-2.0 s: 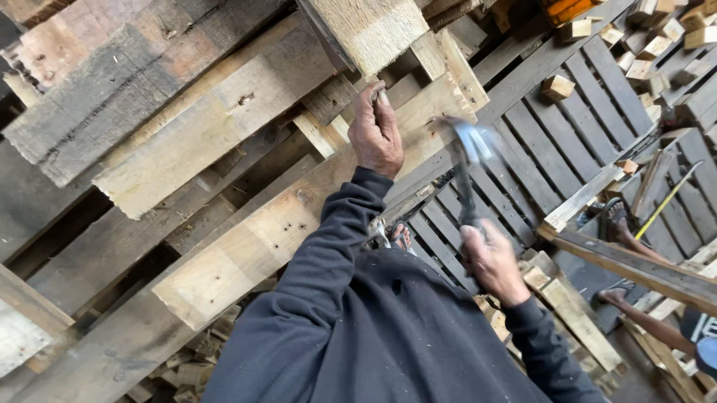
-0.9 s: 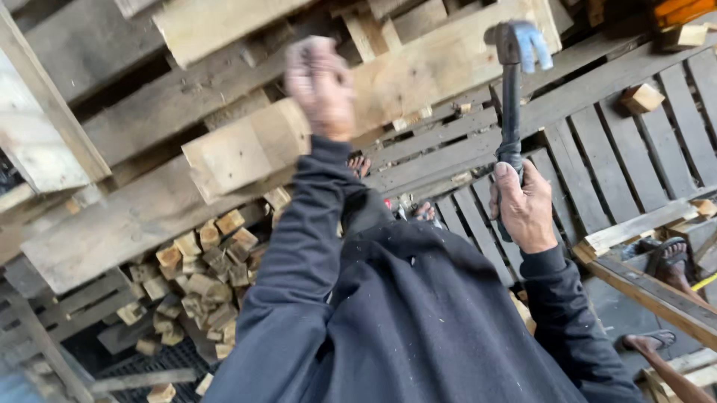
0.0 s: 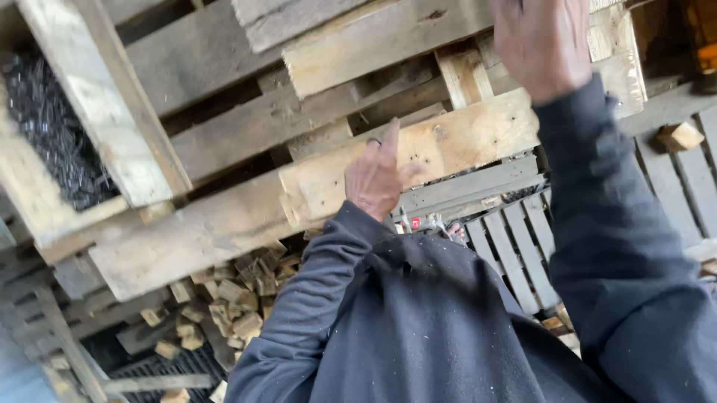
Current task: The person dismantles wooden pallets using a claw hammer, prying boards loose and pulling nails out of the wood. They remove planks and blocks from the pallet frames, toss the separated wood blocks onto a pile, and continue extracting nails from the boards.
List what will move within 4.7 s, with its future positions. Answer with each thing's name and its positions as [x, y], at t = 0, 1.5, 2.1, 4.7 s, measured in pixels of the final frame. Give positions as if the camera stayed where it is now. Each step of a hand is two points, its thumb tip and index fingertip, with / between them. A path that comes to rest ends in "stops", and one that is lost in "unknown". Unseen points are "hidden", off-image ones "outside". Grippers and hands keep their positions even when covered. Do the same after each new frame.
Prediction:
light wooden plank with nail holes: [459, 140] [446, 154] [461, 150] [457, 143]
left hand: [423, 169]/[394, 122] [454, 133]/[435, 128] [433, 200]/[413, 132] [403, 133]/[412, 140]
right hand: [508, 19]/[508, 23] [459, 173]/[407, 160] [464, 174]/[407, 167] unknown

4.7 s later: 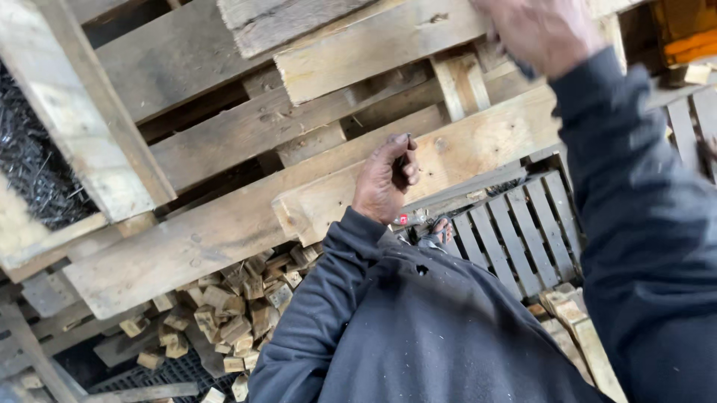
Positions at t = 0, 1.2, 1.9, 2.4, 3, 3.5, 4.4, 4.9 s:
claw hammer with wrapped handle: hidden [549, 235] [526, 223] [520, 217] [560, 199] [525, 208] [510, 217] [495, 221]
left hand: [401, 139]/[409, 146] [471, 166]/[469, 157] [427, 126]/[429, 130] [414, 123]/[411, 107] [414, 114]/[411, 119] [425, 113]/[414, 124] [442, 150]/[437, 138] [443, 153]/[439, 144]

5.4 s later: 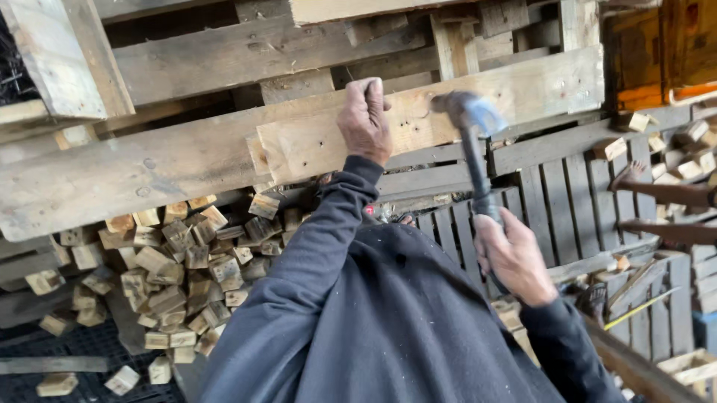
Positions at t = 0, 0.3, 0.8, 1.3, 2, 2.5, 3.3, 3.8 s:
claw hammer with wrapped handle: [475, 166] [684, 233] [664, 236] [648, 238] [474, 15] hidden hidden hidden
light wooden plank with nail holes: [428, 115] [428, 115] [428, 115] [428, 115] [428, 115] [428, 115] [428, 96] [424, 97]
left hand: [374, 83]/[377, 82] [375, 80]/[376, 78] [366, 81]/[360, 70] [360, 79]/[362, 69] [341, 61]/[353, 69] [288, 185]/[235, 126] [288, 170]/[254, 98] [285, 154]/[263, 143]
right hand: [489, 219]/[486, 228] outside/[671, 257] outside/[689, 249] [536, 249]/[522, 229] [475, 82]/[478, 91] [447, 56]/[443, 39] [313, 151]/[303, 134] [307, 155]/[299, 138]

